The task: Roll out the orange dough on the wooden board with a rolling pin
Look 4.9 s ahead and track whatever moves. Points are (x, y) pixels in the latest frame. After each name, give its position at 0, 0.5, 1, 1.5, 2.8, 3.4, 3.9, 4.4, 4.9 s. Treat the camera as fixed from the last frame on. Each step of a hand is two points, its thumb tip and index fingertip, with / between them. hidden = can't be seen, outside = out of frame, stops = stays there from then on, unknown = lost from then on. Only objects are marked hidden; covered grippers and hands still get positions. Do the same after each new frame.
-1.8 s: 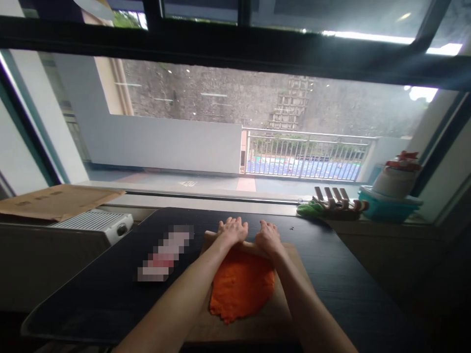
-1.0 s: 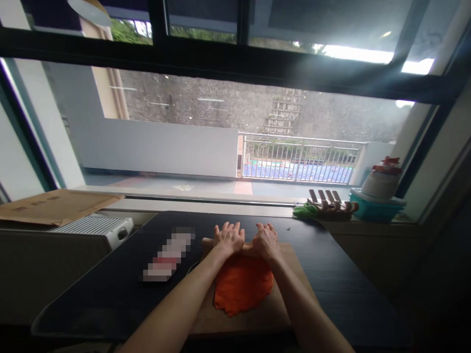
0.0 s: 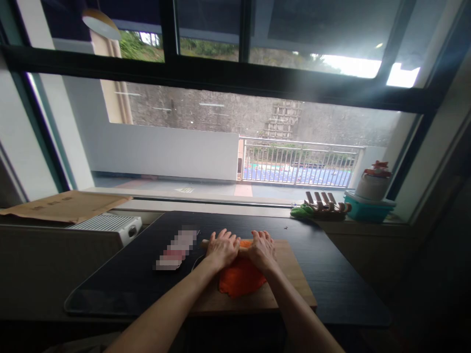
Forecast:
wooden rolling pin: (241, 252) (246, 240) (237, 256) (245, 251) (258, 252) (257, 257) (251, 251) (261, 262) (247, 253)
left hand: (239, 238)/(238, 241) (244, 220)/(240, 225) (233, 252)/(234, 246) (237, 258)/(241, 254) (254, 239)/(250, 231) (259, 250)/(256, 245) (255, 232)/(249, 228) (267, 253)/(260, 245) (257, 232)/(250, 228)
right hand: (254, 241)/(252, 234) (256, 224)/(255, 220) (251, 251)/(248, 243) (273, 247)/(265, 245) (282, 233)/(277, 230) (292, 238)/(286, 234) (290, 238)/(284, 237) stops

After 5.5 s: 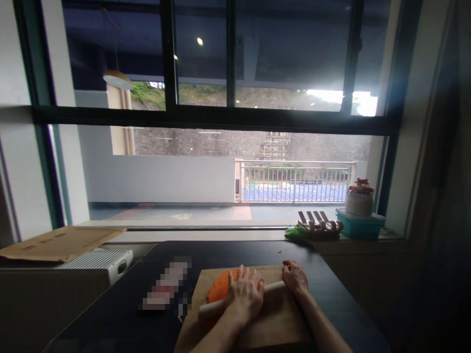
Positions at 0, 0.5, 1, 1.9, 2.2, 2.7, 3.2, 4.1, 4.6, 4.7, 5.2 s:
wooden rolling pin: (244, 299) (242, 289) (248, 306) (252, 321) (244, 317) (240, 326) (234, 319) (226, 317) (231, 321) (238, 328) (220, 310)
left hand: (261, 280)/(256, 271) (237, 264)/(239, 258) (243, 308)/(244, 288) (244, 340)/(241, 318) (228, 336)/(230, 314) (233, 342)/(233, 318) (219, 335)/(222, 311) (210, 332)/(215, 311) (210, 344)/(220, 317) (216, 351)/(228, 324) (204, 325)/(210, 304)
right hand: (288, 265)/(283, 263) (257, 253)/(256, 247) (265, 273)/(263, 264) (261, 279)/(257, 272) (249, 272)/(245, 266) (247, 271)/(246, 265) (240, 269)/(240, 265) (231, 266)/(233, 262) (238, 273)/(239, 268) (250, 281)/(248, 275) (225, 254)/(228, 252)

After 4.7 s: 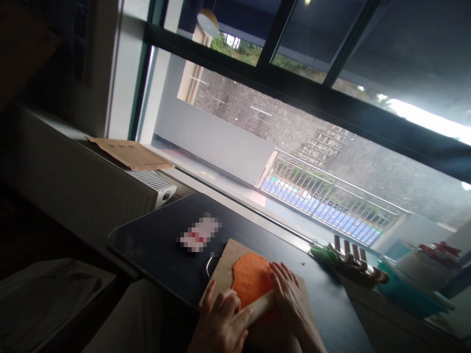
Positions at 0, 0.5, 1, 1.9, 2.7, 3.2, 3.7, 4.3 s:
wooden rolling pin: (255, 311) (239, 281) (253, 294) (257, 271) (262, 260) (258, 271) (261, 261) (262, 258)
left hand: (237, 322)/(256, 306) (227, 288)/(238, 274) (224, 302)/(244, 288) (252, 256)/(249, 252) (262, 239)/(254, 241) (257, 252)/(251, 256) (258, 240)/(251, 247) (260, 234)/(255, 239)
right hand: (274, 274)/(269, 265) (254, 233)/(254, 232) (277, 287)/(276, 274) (267, 261)/(266, 257) (271, 242)/(267, 247) (268, 262)/(264, 266) (267, 243)/(265, 254) (270, 238)/(267, 251)

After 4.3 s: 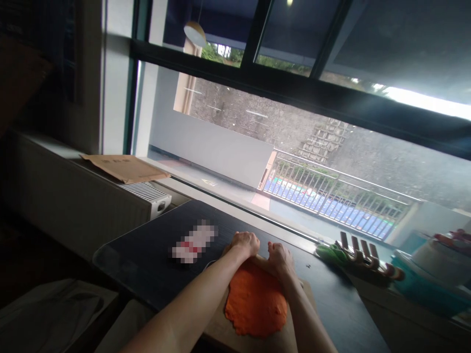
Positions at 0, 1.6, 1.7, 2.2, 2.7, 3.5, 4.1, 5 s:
wooden rolling pin: (263, 263) (260, 261) (261, 264) (259, 268) (260, 258) (262, 287) (267, 284) (265, 283)
left hand: (259, 237)/(255, 244) (257, 244)/(253, 248) (256, 244)/(250, 250) (253, 253)/(249, 255) (257, 241)/(251, 247) (260, 260)/(259, 260) (258, 260)/(260, 261) (256, 257)/(260, 260)
right hand: (270, 241)/(269, 255) (268, 246)/(265, 257) (269, 250)/(265, 259) (266, 256)/(263, 262) (269, 246)/(266, 257) (271, 311)/(272, 299) (273, 313)/(276, 295) (275, 322)/(275, 289)

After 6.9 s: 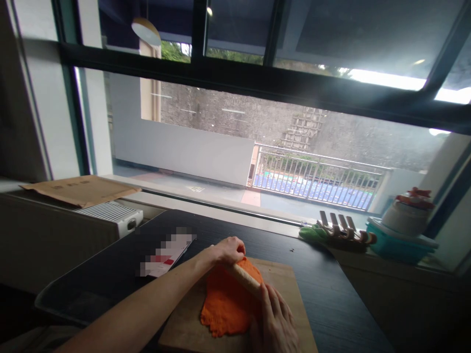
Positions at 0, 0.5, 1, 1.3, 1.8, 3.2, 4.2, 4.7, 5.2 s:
left hand: (240, 258)/(245, 260) (243, 254)/(243, 261) (240, 263)/(244, 263) (249, 264)/(247, 264) (244, 264)/(249, 264) (242, 265)/(249, 262) (245, 259)/(252, 258) (247, 248)/(244, 253) (241, 250)/(241, 251)
right hand: (261, 313)/(258, 277) (254, 313)/(260, 293) (261, 312)/(258, 279) (258, 313)/(259, 281) (265, 286)/(260, 271) (256, 269)/(256, 280) (259, 298)/(255, 295) (261, 294)/(256, 285) (261, 276)/(258, 276)

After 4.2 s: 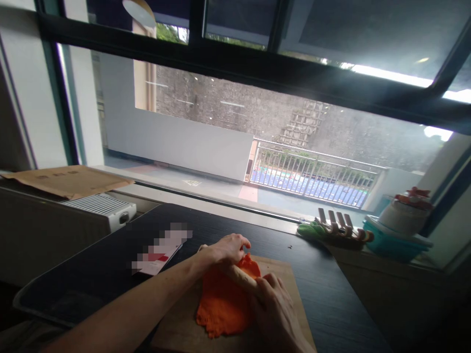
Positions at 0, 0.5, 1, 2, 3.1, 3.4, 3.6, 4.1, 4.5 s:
wooden rolling pin: (245, 280) (244, 277) (245, 269) (241, 262) (236, 249) (239, 247) (235, 253) (236, 250) (242, 248)
left hand: (243, 256)/(251, 255) (246, 245)/(242, 250) (240, 247)/(239, 248) (232, 262)/(236, 257) (220, 232)/(225, 232) (220, 232)/(226, 233) stops
right hand: (257, 296)/(253, 293) (260, 291)/(254, 283) (260, 274)/(256, 274) (257, 265)/(251, 263) (253, 258)/(244, 253) (255, 259)/(247, 253) (254, 260)/(244, 256) (253, 258)/(242, 252) (263, 267)/(255, 262)

